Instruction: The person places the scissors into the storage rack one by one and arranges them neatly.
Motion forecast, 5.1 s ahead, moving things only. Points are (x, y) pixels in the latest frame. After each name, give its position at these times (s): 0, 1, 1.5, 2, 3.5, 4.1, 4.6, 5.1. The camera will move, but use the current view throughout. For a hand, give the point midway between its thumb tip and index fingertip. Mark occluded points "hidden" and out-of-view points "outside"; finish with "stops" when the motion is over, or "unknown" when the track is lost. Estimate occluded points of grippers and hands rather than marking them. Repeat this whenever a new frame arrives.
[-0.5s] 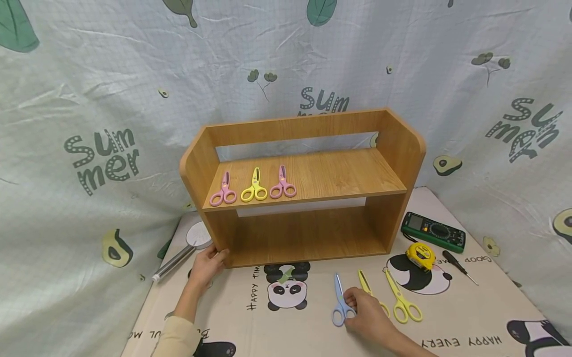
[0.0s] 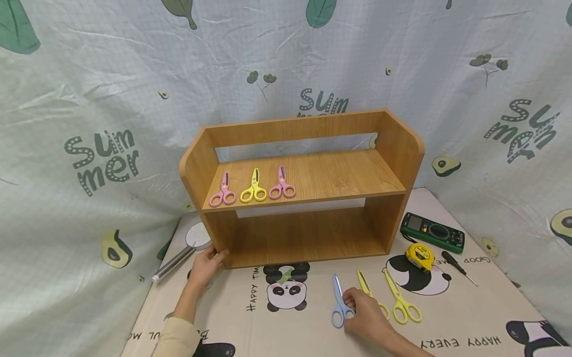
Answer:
light blue scissors: (341, 303) (339, 292) (336, 274) (331, 236) (313, 179) stops
right hand: (342, 313) (340, 301) (336, 284) (334, 245) (311, 183) (312, 187) stops

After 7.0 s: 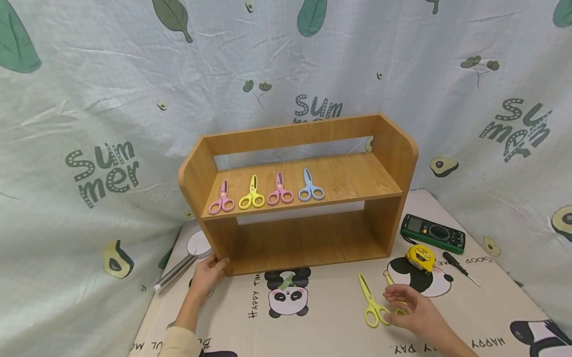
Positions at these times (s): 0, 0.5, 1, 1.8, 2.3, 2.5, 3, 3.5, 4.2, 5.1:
yellow scissors: (371, 302) (371, 302) (371, 302) (371, 303) (371, 301) (370, 301) (369, 300) (370, 291) (375, 264) (355, 186)
right hand: (379, 301) (376, 308) (372, 313) (374, 313) (372, 311) (371, 312) (370, 310) (371, 301) (379, 271) (357, 191)

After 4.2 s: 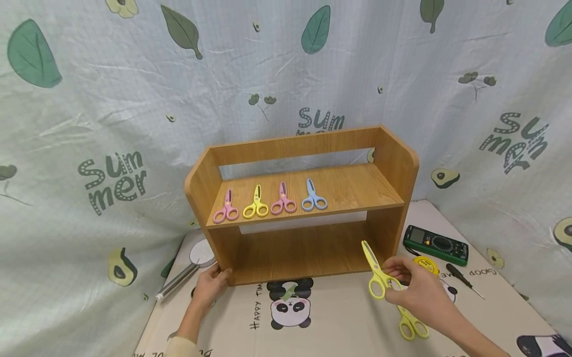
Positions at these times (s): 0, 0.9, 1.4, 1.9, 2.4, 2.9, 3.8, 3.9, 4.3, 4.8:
yellow scissors: (378, 273) (357, 195) (347, 192) stops
right hand: (382, 281) (360, 200) (346, 193) (341, 195) (342, 195) (343, 197) (382, 218) (390, 231) (405, 278) (409, 308)

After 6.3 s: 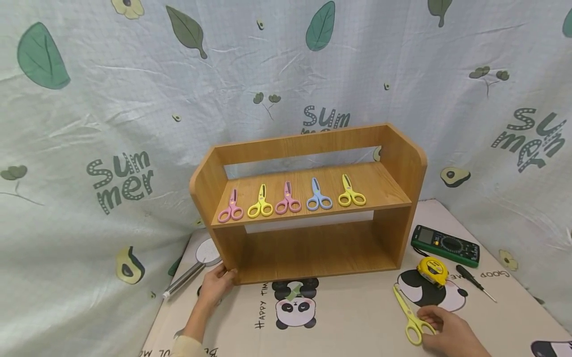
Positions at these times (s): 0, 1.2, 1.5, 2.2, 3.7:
yellow scissors: (412, 316) (407, 279) (406, 262) (391, 206) (376, 189)
right hand: (414, 330) (411, 287) (411, 269) (396, 212) (377, 193)

